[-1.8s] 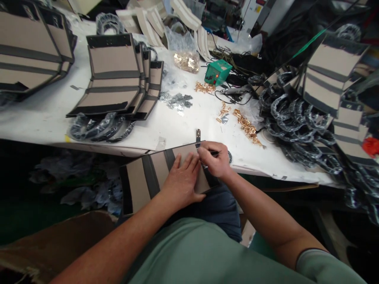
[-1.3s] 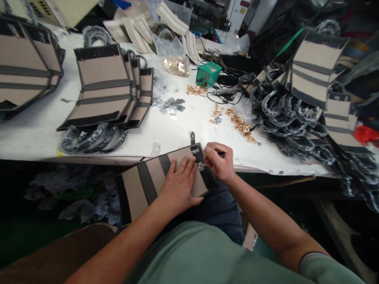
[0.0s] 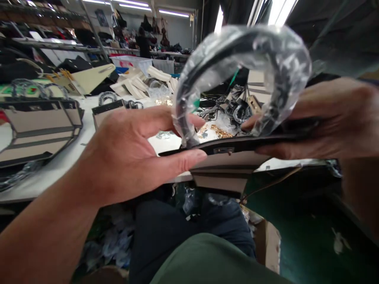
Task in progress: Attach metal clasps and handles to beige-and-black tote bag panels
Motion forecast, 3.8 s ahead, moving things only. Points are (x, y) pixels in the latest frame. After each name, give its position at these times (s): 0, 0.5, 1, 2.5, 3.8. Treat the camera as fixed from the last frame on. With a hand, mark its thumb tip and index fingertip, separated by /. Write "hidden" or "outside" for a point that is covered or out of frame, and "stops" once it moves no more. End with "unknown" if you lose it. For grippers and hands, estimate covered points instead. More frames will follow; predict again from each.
beige-and-black tote bag panel with clasps: (225, 167) (227, 190) (216, 180) (215, 173) (222, 180)
left hand: (201, 155)/(197, 127) (203, 195)/(205, 197) (191, 180)/(192, 180) (190, 175)/(190, 176) (192, 176)/(192, 177)

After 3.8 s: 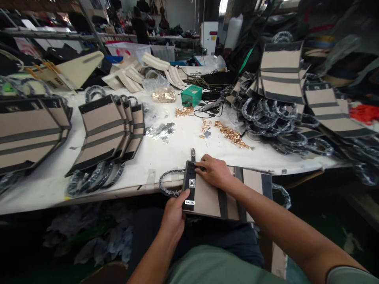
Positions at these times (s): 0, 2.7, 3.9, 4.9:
beige-and-black tote bag panel with clasps: (228, 195) (224, 195) (220, 192) (220, 197)
left hand: (191, 191)/(193, 189) (195, 188)/(192, 166) (196, 189)/(192, 167) (197, 190)/(188, 163)
right hand: (197, 170)/(195, 165) (197, 171)/(197, 170) (196, 161)/(193, 162) (193, 166)/(192, 167)

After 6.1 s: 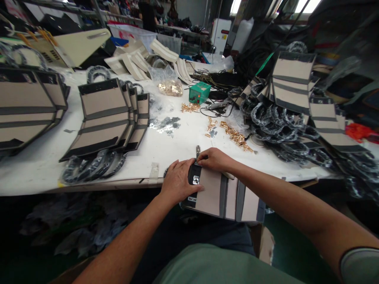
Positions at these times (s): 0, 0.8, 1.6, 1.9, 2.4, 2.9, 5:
small hand tool: (228, 175) hidden (223, 160) (214, 155) (215, 152) (216, 152) (213, 148)
left hand: (202, 187)/(195, 161) (202, 188)/(197, 161) (202, 185)/(200, 166) (202, 184)/(201, 166) (202, 185)/(200, 166) (197, 160)/(189, 165) unknown
right hand: (200, 163)/(198, 164) (201, 163)/(198, 162) (213, 136)/(209, 138) (213, 141)/(209, 145) (209, 144)/(211, 158) (206, 146)/(209, 158) (202, 142)/(207, 156)

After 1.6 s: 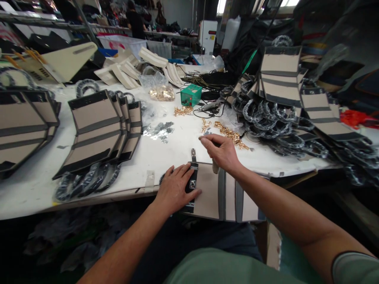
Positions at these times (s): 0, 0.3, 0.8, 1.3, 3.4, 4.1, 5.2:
beige-and-black tote bag panel with clasps: (224, 193) (223, 195) (222, 193) (222, 195) hidden (221, 194) (202, 188)
small hand tool: (214, 163) (205, 159) (206, 156) (207, 156) (203, 152) (209, 157) (264, 164)
small metal backing plate: (194, 166) (194, 166) (194, 166) (193, 168) hidden (193, 169) (206, 128)
left hand: (198, 190)/(195, 171) (198, 189)/(196, 170) (198, 190)/(195, 170) (191, 164)/(185, 171) unknown
right hand: (203, 141)/(199, 142) (203, 145)/(200, 149) (199, 148)/(203, 162) (196, 150)/(201, 163) (191, 147)/(198, 160) (192, 152)/(199, 164) (228, 184)/(223, 170)

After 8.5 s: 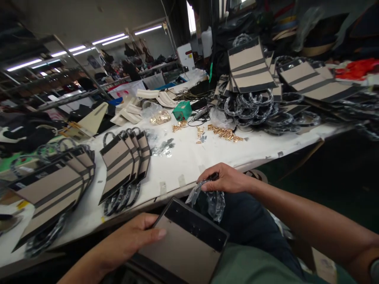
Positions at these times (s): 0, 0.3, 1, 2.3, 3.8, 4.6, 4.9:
beige-and-black tote bag panel: (178, 248) (191, 241) (184, 208) (174, 210) (167, 211) stops
small hand tool: (212, 177) (224, 179) (223, 175) hidden (203, 137) hidden hidden
small metal backing plate: hidden hidden hidden hidden hidden (203, 138) (194, 169)
left hand: (165, 232)/(174, 232) (177, 220)/(186, 199) (195, 181)/(197, 171) (195, 187)/(192, 176) stops
right hand: (201, 191)/(197, 187) (212, 189)/(207, 187) (221, 178)/(218, 170) (201, 179)/(198, 173) (202, 142)/(201, 138) (206, 138)/(206, 139) (195, 167)/(197, 169)

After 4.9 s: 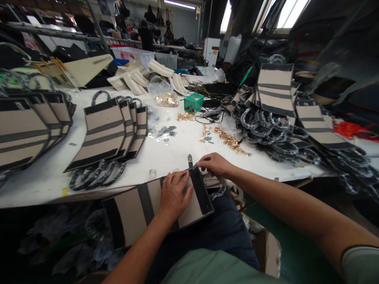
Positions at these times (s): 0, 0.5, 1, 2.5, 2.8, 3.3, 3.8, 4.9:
beige-and-black tote bag panel: (157, 207) (156, 210) (156, 208) (163, 202) (164, 205) (166, 208) stops
small hand tool: hidden (200, 167) (201, 166) (198, 164) (199, 160) (197, 165) (198, 159) (202, 157)
small metal backing plate: (196, 166) (191, 172) (191, 171) (194, 172) stops
left hand: (190, 186)/(190, 174) (189, 179)/(190, 173) (190, 176)/(192, 172) (191, 174)/(193, 173) (189, 172)/(189, 170) (192, 172)/(186, 175) (191, 172)/(185, 175) (189, 171)/(185, 175)
right hand: (199, 165)/(199, 168) (196, 172)/(196, 175) (197, 173)/(195, 172) (199, 144)/(201, 156) (187, 155)/(195, 168) (201, 144)/(203, 158) (190, 149)/(196, 163) (194, 149)/(198, 164)

